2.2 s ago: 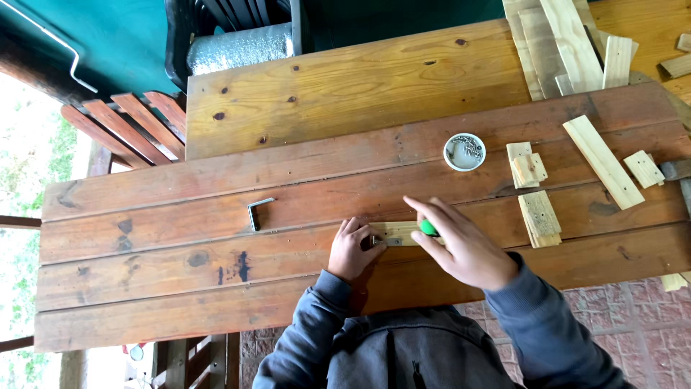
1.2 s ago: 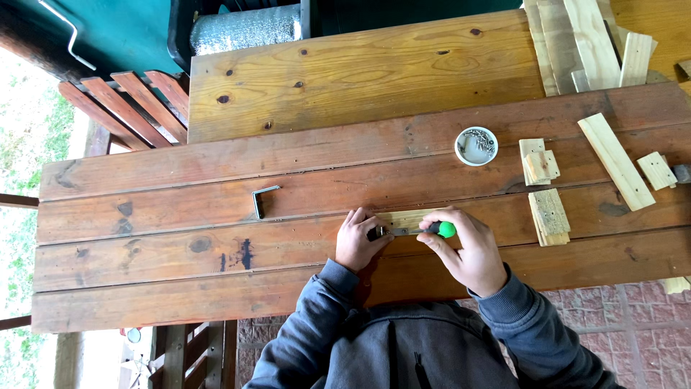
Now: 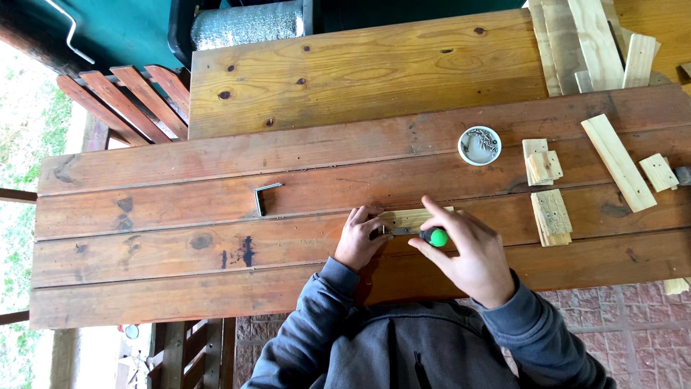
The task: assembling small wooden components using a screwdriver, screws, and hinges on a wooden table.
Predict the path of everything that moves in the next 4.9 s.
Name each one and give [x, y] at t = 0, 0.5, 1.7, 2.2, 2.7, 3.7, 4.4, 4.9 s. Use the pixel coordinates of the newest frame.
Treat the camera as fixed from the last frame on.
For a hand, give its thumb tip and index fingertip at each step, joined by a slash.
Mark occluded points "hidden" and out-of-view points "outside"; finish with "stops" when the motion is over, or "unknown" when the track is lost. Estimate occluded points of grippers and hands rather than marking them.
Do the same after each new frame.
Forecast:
green-handled screwdriver: [433, 236] [427, 234] [427, 238] [432, 242] [461, 226] [461, 194] [480, 180] [418, 216]
right hand: [417, 238]/[423, 198] [417, 248]/[426, 230] [429, 254]/[427, 245] [438, 250]/[425, 241] [469, 235]/[445, 209] [452, 195]/[451, 191] [462, 183]/[460, 157] [407, 218]/[408, 201]

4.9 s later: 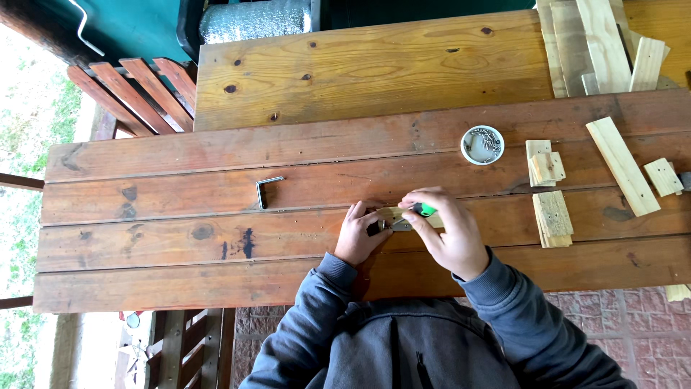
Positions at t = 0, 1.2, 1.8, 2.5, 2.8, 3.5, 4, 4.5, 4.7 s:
green-handled screwdriver: [418, 211] [394, 215] [388, 226] [385, 229] [389, 227] [400, 223] [396, 241] [403, 233] [404, 233]
short wooden slat with screw holes: [415, 218] hidden [415, 217] [442, 208] [440, 209] [446, 205] [417, 210] stops
right hand: [407, 213]/[408, 196] [378, 217]/[373, 195] [381, 236]/[380, 206] [384, 235]/[373, 221] [388, 232]/[375, 218] [401, 227]/[386, 214] [391, 245]/[382, 235] [402, 238]/[387, 225] [401, 240]/[390, 223]

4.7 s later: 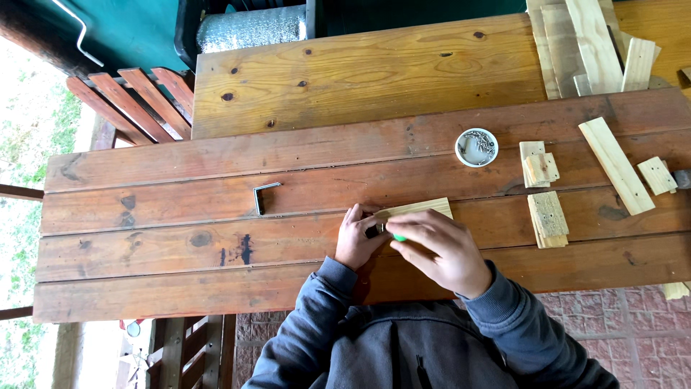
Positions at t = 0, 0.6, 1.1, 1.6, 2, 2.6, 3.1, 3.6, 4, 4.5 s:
green-handled screwdriver: [398, 237] [410, 229] [405, 233] [426, 224] [495, 175] [444, 219] stops
metal angle bracket: [382, 228] [383, 227] [384, 227] [389, 230] [390, 232] [389, 231] [355, 232] [285, 197] [277, 187] [268, 186]
left hand: [393, 232]/[387, 222] [391, 234]/[386, 221] [392, 233]/[383, 221] [389, 236]/[382, 225] [390, 238]/[382, 226] [388, 237]/[382, 225] [351, 216]/[349, 225] [276, 200]/[274, 188] [269, 197]/[265, 193] [257, 193]/[257, 184]
right hand: [395, 243]/[384, 226] [394, 231]/[397, 225] [395, 233]/[394, 227] [410, 219]/[410, 215] [480, 173]/[481, 169] [424, 232]/[424, 207] stops

